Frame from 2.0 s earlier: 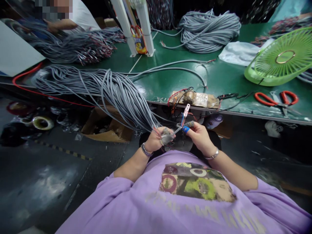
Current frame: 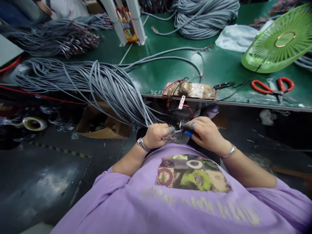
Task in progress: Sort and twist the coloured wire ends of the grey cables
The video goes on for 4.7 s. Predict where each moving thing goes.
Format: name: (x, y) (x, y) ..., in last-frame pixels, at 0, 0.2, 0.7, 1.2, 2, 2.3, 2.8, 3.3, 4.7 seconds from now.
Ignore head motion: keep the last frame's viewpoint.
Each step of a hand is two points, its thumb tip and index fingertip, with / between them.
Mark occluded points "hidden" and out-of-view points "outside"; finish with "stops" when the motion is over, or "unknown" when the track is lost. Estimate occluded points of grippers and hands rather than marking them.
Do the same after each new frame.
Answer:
bundle of grey cables with coloured wire ends: (105, 84) (106, 83) (108, 83) (104, 82) (102, 78) (103, 78) (105, 78) (105, 76) (104, 80)
left hand: (168, 137)/(169, 137) (168, 137)/(170, 137) (169, 137)/(171, 136) (169, 134)/(173, 129) (176, 115)/(178, 111) (177, 117)/(179, 113) (179, 119)/(181, 116) (173, 126)/(177, 123) (173, 127)/(173, 128)
right hand: (187, 133)/(186, 129) (184, 133)/(184, 129) (180, 132)/(180, 128) (189, 108)/(192, 111) (185, 98)/(182, 108) (185, 93)/(181, 103) (185, 92)/(182, 103) (191, 99)/(183, 108) (178, 123)/(177, 126)

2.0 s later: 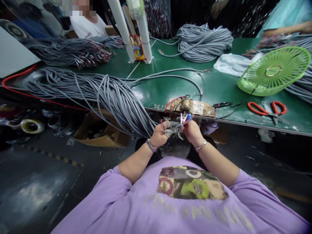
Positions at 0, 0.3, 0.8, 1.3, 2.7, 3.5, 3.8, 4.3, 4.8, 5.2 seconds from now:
left hand: (178, 131)/(180, 126) (178, 132)/(180, 128) (180, 135)/(182, 131) (175, 141)/(178, 138) (175, 142)/(174, 142) (167, 142)/(171, 135) (165, 142)/(171, 136) (166, 142)/(172, 138) (168, 146)/(172, 141) (157, 130)/(163, 134)
right hand: (187, 114)/(183, 123) (187, 110)/(183, 119) (187, 109)/(184, 119) (192, 115)/(185, 123) (179, 138)/(178, 141) (201, 129)/(198, 128) (188, 142)/(185, 140) (184, 138)/(181, 136) (186, 136)/(185, 133) (179, 139)/(178, 134)

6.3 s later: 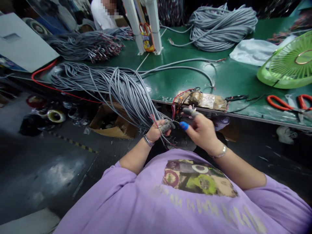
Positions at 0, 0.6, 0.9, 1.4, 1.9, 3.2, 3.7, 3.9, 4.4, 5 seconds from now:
left hand: (171, 126)/(171, 130) (177, 138)/(176, 139) (176, 123)/(180, 119) (178, 121)/(183, 113) (178, 123)/(183, 117) (177, 144)/(182, 136) (177, 141)/(180, 133) (178, 141)/(182, 132) (179, 123)/(184, 114) (180, 123)/(184, 117)
right hand: (184, 124)/(183, 117) (200, 140)/(203, 142) (202, 113)/(199, 123) (198, 105)/(191, 117) (198, 101)/(191, 111) (186, 127)/(186, 133) (206, 123)/(207, 125) (197, 131)/(194, 126) (198, 105)/(191, 115) (196, 103)/(189, 112)

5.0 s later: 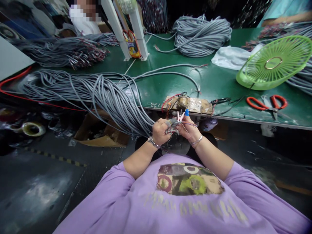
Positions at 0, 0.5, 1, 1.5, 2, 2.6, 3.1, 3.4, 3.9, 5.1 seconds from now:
left hand: (170, 129)/(174, 123) (169, 129)/(172, 124) (168, 131)/(171, 128) (169, 132)/(171, 129) (168, 148)/(172, 140) (174, 132)/(175, 119) (172, 134)/(171, 130) (172, 132)/(171, 129) (172, 138)/(171, 134) (148, 126)/(152, 128)
right hand: (184, 108)/(178, 117) (183, 107)/(180, 114) (183, 106)/(180, 115) (188, 107)/(179, 117) (188, 112)/(181, 120) (178, 137)/(178, 129) (179, 132)/(179, 134) (176, 140)/(176, 142) (184, 136)/(187, 131) (171, 138)/(172, 137)

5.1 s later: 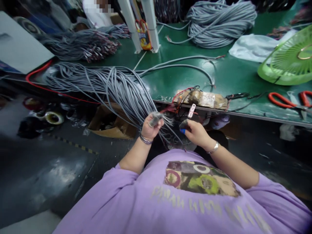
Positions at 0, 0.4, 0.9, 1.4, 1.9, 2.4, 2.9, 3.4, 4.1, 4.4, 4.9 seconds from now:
left hand: (159, 118)/(162, 120) (152, 119)/(154, 121) (160, 133)/(163, 134) (176, 142)/(176, 141) (178, 143)/(179, 142) (179, 127)/(180, 124) (183, 119)/(183, 117) (184, 120)/(185, 118) (183, 127)/(184, 127) (179, 132)/(180, 130) (180, 132)/(179, 129)
right hand: (180, 132)/(181, 131) (160, 129)/(162, 111) (176, 127)/(180, 131) (196, 132)/(188, 137) (182, 136)/(185, 139) (195, 109)/(191, 118) (190, 109)/(190, 116) (197, 101)/(190, 111) (201, 106)/(191, 115) (200, 113)/(190, 121) (183, 130)/(181, 129)

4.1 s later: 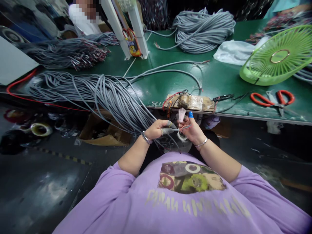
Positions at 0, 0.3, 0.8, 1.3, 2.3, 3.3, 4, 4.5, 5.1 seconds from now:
left hand: (174, 132)/(176, 131) (170, 137)/(171, 134) (171, 136)/(171, 133) (173, 144)/(172, 145) (169, 141)/(171, 138) (178, 129)/(174, 132) (173, 143)/(174, 139) (171, 128)/(172, 130) (176, 130)/(175, 128)
right hand: (190, 109)/(182, 118) (190, 116)/(181, 124) (174, 135)/(173, 133) (182, 140)/(180, 142) (183, 122)/(190, 127) (184, 104)/(181, 113) (191, 109)/(184, 119) (189, 106)/(180, 117) (186, 104)/(180, 114)

